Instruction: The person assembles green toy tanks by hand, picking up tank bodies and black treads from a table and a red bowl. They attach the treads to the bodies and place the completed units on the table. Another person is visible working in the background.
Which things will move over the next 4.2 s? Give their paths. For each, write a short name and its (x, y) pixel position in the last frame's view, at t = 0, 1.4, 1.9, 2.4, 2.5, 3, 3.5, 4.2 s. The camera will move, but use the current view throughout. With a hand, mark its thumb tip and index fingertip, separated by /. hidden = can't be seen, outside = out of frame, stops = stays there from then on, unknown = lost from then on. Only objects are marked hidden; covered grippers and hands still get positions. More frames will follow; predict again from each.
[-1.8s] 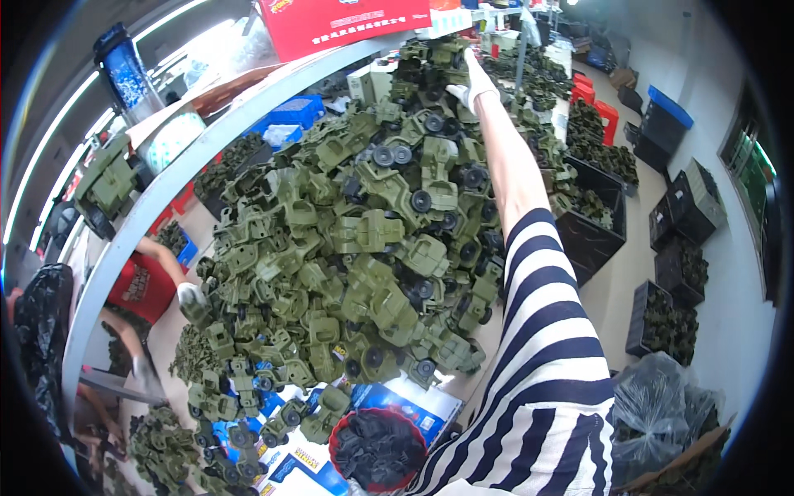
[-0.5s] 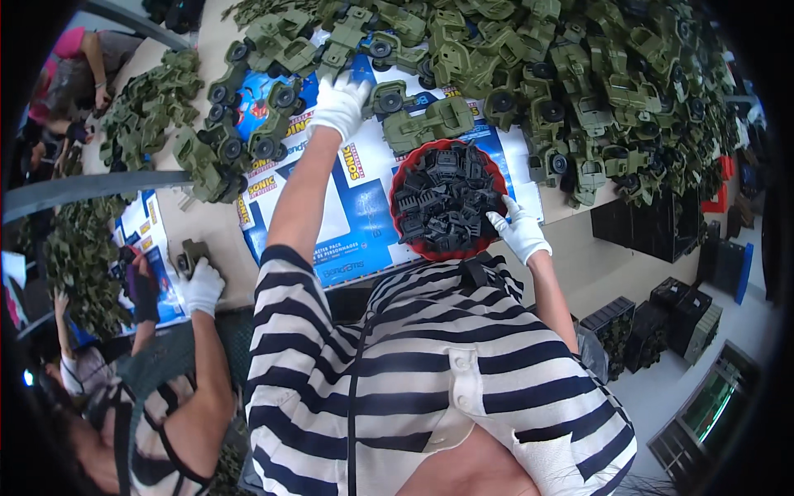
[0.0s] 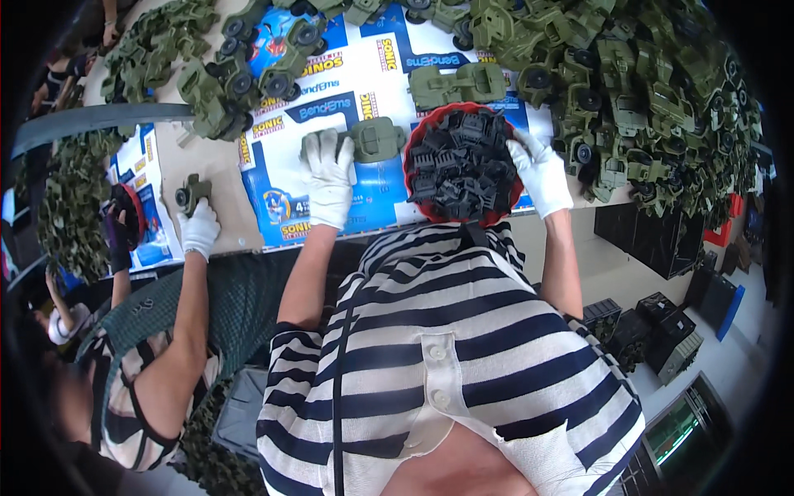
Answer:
green toy truck: (356, 143) (408, 213) (409, 216) (422, 208) (424, 212) (417, 231) (383, 158) (549, 88)
green toy truck: hidden (368, 103) (368, 103) (368, 103) (368, 103) (368, 103) (368, 103) (365, 124)
black plastic toy part: hidden (436, 141) (435, 132) (438, 133) (433, 141) (419, 166) hidden hidden
left hand: (342, 165)/(348, 140) (429, 211)/(414, 146) (425, 207)/(416, 147) (443, 203)/(422, 141) (446, 213)/(410, 141) (418, 257)/(403, 144) (364, 141)/(343, 98) (378, 150)/(343, 112)
right hand: (513, 146)/(519, 134) (459, 153)/(442, 126) (461, 141)/(434, 123) (461, 135)/(437, 129) (467, 142)/(431, 138) (415, 210)/(422, 153) (407, 218)/(421, 147) (527, 95)/(529, 88)

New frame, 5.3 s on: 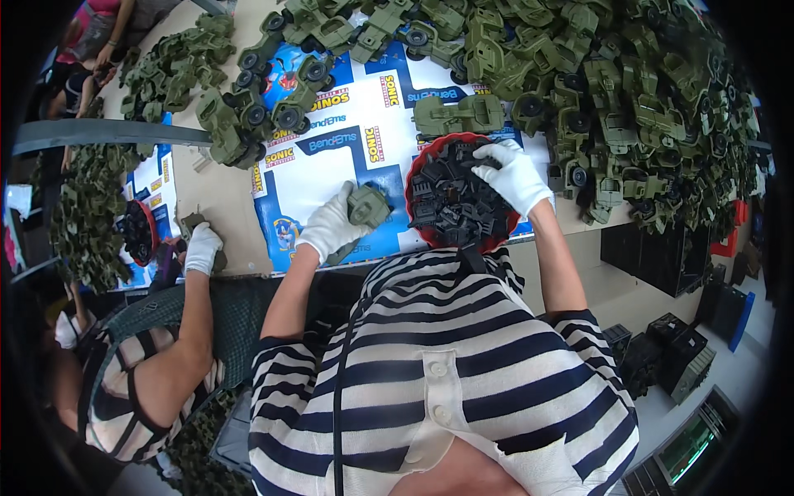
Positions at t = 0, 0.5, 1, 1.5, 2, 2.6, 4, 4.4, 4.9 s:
green toy truck: (357, 217) (380, 234) (389, 209) (409, 207) (412, 216) (414, 230) (470, 181) (578, 206) (549, 175)
black plastic toy part: (478, 156) (399, 174) (422, 133) (430, 131) (424, 137) (401, 167) hidden hidden hidden
left hand: (368, 231)/(346, 183) (402, 234)/(389, 185) (411, 203)/(404, 155) (428, 195)/(419, 153) (430, 197)/(420, 158) (410, 225)/(389, 151) (450, 187)/(405, 133) (334, 191)/(326, 184) (398, 195)/(391, 190)
right hand: (477, 171)/(480, 153) (417, 189)/(409, 168) (449, 133)/(425, 126) (451, 135)/(431, 123) (449, 140)/(429, 126) (420, 167)/(407, 161) (464, 242)/(494, 183) (556, 250)/(579, 218) (528, 202)/(555, 186)

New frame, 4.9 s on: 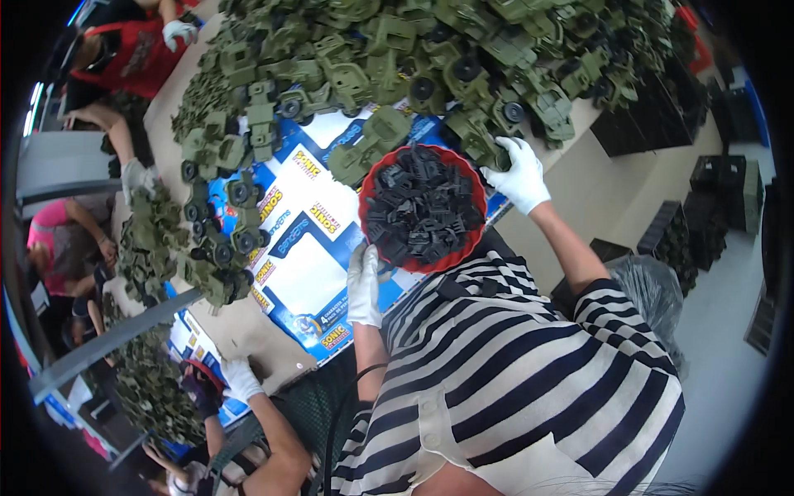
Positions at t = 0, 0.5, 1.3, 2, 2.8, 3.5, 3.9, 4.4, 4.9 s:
green toy truck: (368, 145) (372, 141) (317, 256) (316, 251) (374, 285) (359, 290) (360, 295) (379, 294) (394, 311)
black plastic toy part: hidden hidden hidden (411, 171) (353, 230) (346, 210) (350, 212) (351, 237) (361, 264)
left hand: (369, 247)/(367, 243) (369, 165)/(353, 140) (317, 260)/(264, 280) (309, 240)/(293, 256) (400, 288)/(364, 236) (361, 271)/(340, 236) (360, 272)/(344, 238) (382, 294)/(335, 235) (370, 300)/(355, 254)
right hand: (485, 172)/(500, 138) (486, 174)/(493, 138) (428, 192)/(428, 176) (424, 173)/(415, 161) (390, 241)/(344, 219) (364, 206)/(347, 200) (370, 211)/(353, 206) (357, 213)/(352, 228) (374, 277)/(360, 255)

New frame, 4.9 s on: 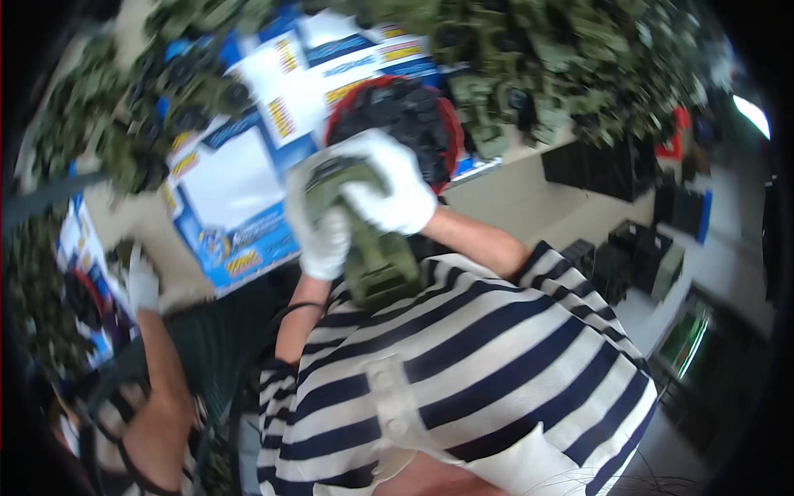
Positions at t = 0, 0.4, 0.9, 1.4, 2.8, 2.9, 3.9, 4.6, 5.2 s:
green toy truck: (366, 233) (350, 128) (489, 106) (500, 98) stops
green toy truck: hidden hidden hidden (201, 82) (293, 192) (292, 192) (327, 206) (352, 186) (342, 207)
black plastic toy part: hidden hidden hidden hidden (379, 102) (376, 99) (324, 121) (322, 117) (309, 147)
left hand: (340, 211)/(320, 159) (301, 108)/(288, 86) (470, 100)/(439, 73) (238, 76)/(181, 104) (300, 188)/(262, 146) (298, 187)/(264, 146) (328, 197)/(303, 143) (364, 176)/(287, 122) (337, 204)/(297, 138)
right hand: (343, 189)/(338, 157) (379, 204)/(390, 103) (504, 125)/(518, 93) (514, 114)/(530, 87) (388, 120)/(368, 94) (387, 118)/(368, 91) (348, 120)/(323, 113) (335, 91)/(309, 115) (316, 168)/(311, 133)

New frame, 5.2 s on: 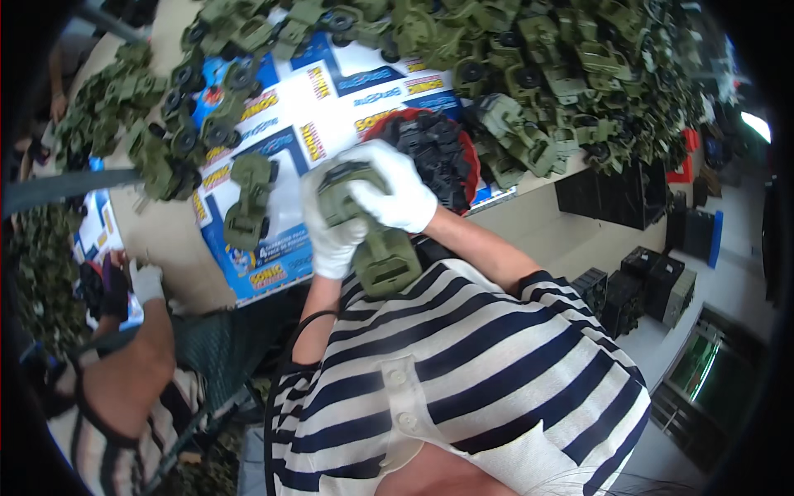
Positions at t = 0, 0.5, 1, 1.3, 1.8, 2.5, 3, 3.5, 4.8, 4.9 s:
green toy truck: (370, 229) (380, 159) (555, 88) (550, 86) (555, 100) stops
green toy truck: (249, 201) (249, 201) (254, 192) (265, 201) (280, 214) (360, 214) (367, 212) (375, 206) (572, 173) (596, 186)
black plastic toy part: hidden hidden hidden hidden (399, 130) (374, 134) (376, 130) (363, 148) hidden hidden
left hand: (369, 225)/(331, 162) (321, 165)/(297, 130) (276, 206)/(235, 191) (282, 199)/(254, 189) (285, 203)/(275, 183) (375, 202)/(365, 169) (391, 194)/(374, 156) (374, 202)/(349, 134) (429, 138)/(407, 87) (418, 170)/(399, 120)
right hand: (349, 191)/(345, 159) (393, 180)/(411, 99) (552, 97)/(570, 68) (546, 93)/(576, 69) (397, 140)/(413, 124) (397, 134)/(376, 123) (402, 123)/(379, 127) (377, 173)/(367, 132) (548, 210)/(559, 185) (580, 208)/(583, 194)

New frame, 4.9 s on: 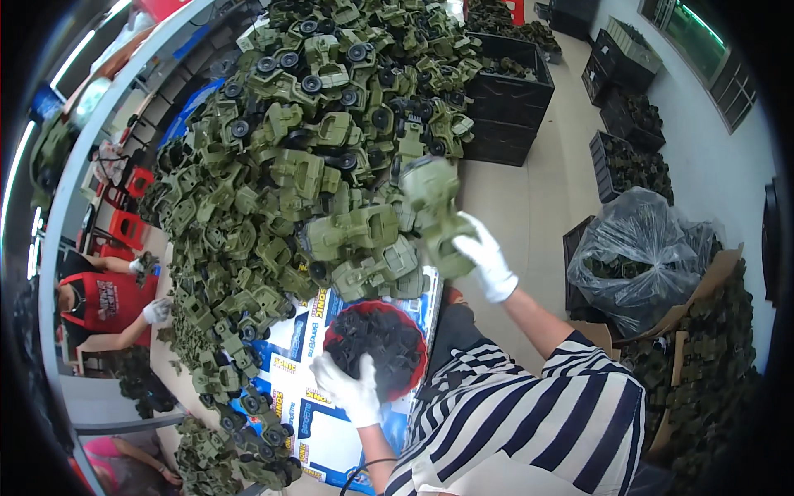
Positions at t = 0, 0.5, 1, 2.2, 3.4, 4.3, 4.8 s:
green toy truck: (438, 216) (385, 11) hidden hidden hidden hidden hidden
green toy truck: hidden hidden hidden (292, 352) (327, 404) (338, 434) (355, 433)
black plastic toy part: hidden hidden hidden hidden hidden (354, 372) (315, 401)
left hand: (364, 360)/(321, 355) (379, 371)/(340, 374) (376, 366)/(343, 377) (307, 383)/(273, 382) (333, 396)/(299, 408) (344, 427)/(314, 423) (358, 432)/(333, 411)
right hand: (456, 241)/(453, 218) (400, 8)/(410, 14) (401, 22)/(402, 22) (316, 339)/(293, 311) (361, 368)/(336, 358) (352, 372)/(352, 364) (331, 399)/(312, 398)

